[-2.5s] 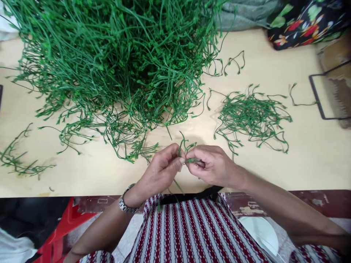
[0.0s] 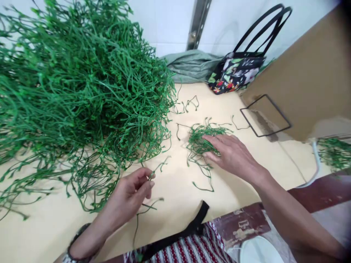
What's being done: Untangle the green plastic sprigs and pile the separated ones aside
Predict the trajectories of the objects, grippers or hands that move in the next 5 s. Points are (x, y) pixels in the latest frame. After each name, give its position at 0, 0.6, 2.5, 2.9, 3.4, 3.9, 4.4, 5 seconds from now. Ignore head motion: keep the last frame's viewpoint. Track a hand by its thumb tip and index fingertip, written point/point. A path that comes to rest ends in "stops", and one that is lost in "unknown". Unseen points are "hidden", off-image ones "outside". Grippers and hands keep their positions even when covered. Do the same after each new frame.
branched green plastic sprig: (150, 178) hidden (156, 188) (156, 188) (156, 188) (156, 185) (158, 184) (154, 191)
curly green plastic strands: (189, 104) (189, 104) (188, 104) (200, 105) (204, 120) stops
left hand: (155, 183)/(155, 187) (187, 160)/(188, 145) (151, 201)/(161, 180) (140, 209)/(147, 195) (144, 191)/(148, 189) (149, 197)/(153, 201) (150, 198)/(150, 201) (152, 200)/(152, 195)
right hand: (207, 155)/(204, 144) (203, 136)/(199, 135) (191, 111)/(182, 106) (206, 113)/(201, 110) (169, 180)/(157, 175) (168, 177)/(166, 178) (173, 174)/(166, 160) (154, 204)/(158, 207)

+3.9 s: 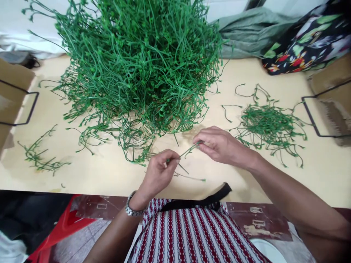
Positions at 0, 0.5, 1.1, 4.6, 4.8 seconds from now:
left hand: (178, 161)/(181, 165) (180, 161)/(179, 163) (184, 160)/(183, 157) unknown
right hand: (198, 148)/(195, 149) (206, 145)/(200, 132) (184, 165)/(186, 169) (175, 159)/(167, 156) (180, 158)/(169, 154)

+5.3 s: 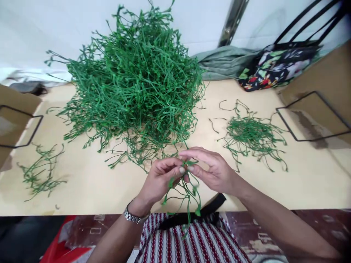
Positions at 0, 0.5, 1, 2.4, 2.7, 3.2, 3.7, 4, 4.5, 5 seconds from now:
branched green plastic sprig: (185, 179) (188, 177) (181, 178) (190, 160) (194, 159) (194, 163) (194, 164) (194, 166) (181, 162) (186, 159)
left hand: (188, 170)/(186, 175) (196, 170)/(192, 174) (187, 171)/(190, 170) (185, 158)/(189, 163) (189, 158)/(194, 160) (196, 161)/(197, 164) (193, 168)/(192, 174) (196, 167)/(195, 175) (187, 156)/(184, 163) (190, 154)/(187, 161)
right hand: (189, 170)/(177, 156) (200, 166)/(195, 166) (202, 165)/(196, 151) (199, 157)/(193, 158) (194, 171)/(193, 161) (194, 166)/(195, 163) (202, 166)/(200, 164) (202, 175)/(207, 179) (232, 143)/(235, 129) (193, 178)/(187, 169)

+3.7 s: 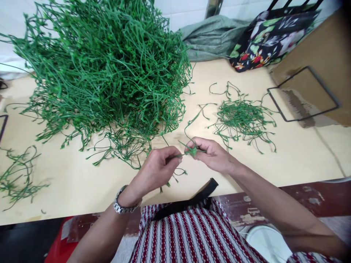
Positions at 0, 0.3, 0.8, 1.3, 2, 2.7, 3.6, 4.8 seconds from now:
branched green plastic sprig: (182, 155) (182, 157) (167, 155) (172, 151) (173, 150) (174, 151) (173, 171) (170, 168)
left hand: (180, 159)/(180, 166) (183, 158)/(183, 167) (172, 147)/(170, 155) (176, 145)/(173, 153) (176, 144)/(174, 148) (179, 145)/(176, 150) (175, 170)/(174, 176) (176, 169)/(172, 171)
right hand: (191, 156)/(188, 154) (190, 166)/(195, 170) (221, 129)/(223, 115) (179, 171)/(171, 162) (176, 161)/(175, 154) (178, 162)/(177, 157) (192, 183)/(190, 193) (182, 171)/(179, 169)

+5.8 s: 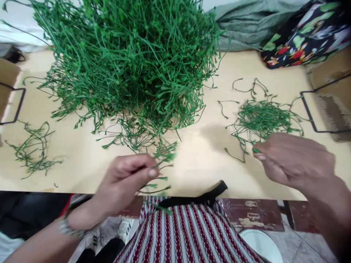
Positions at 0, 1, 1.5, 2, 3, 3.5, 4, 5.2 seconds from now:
branched green plastic sprig: (159, 167) (177, 150) (180, 149) (182, 150) (174, 140) outside (19, 146) hidden
left hand: (176, 171)/(171, 184) (177, 132)/(174, 137) (170, 134)/(170, 137) (177, 150)/(165, 132) (178, 163)/(176, 178) outside (36, 157)/(33, 152) (158, 162)/(167, 159)
right hand: (242, 153)/(242, 159) (183, 174)/(183, 153) (195, 163)/(190, 163) (197, 163)/(190, 162) (206, 147)/(205, 150) unknown

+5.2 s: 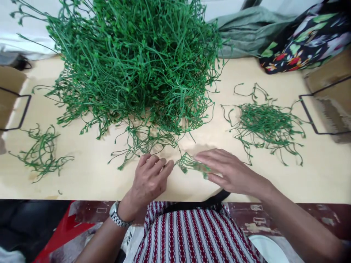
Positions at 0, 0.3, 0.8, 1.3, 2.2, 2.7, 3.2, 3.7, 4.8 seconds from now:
small bunch of green plastic strands: (192, 164) (194, 159) (198, 162) (197, 170) (197, 169) (197, 176) (236, 199) hidden hidden
single green plastic strand: hidden hidden hidden hidden hidden hidden (198, 191) (203, 178) (201, 169)
left hand: (165, 168)/(174, 164) (172, 169)/(178, 165) (179, 178)/(186, 174) (190, 177)/(197, 159) (183, 168)/(186, 167) (186, 172)/(185, 177) (186, 189)/(176, 196) (183, 169)/(179, 172) (184, 168)/(189, 168)
right hand: (209, 171)/(197, 158) (191, 171)/(190, 142) (191, 165)/(187, 148) (200, 170)/(193, 147) (200, 173)/(191, 167) (201, 176)/(205, 185) (236, 189)/(247, 200) unknown

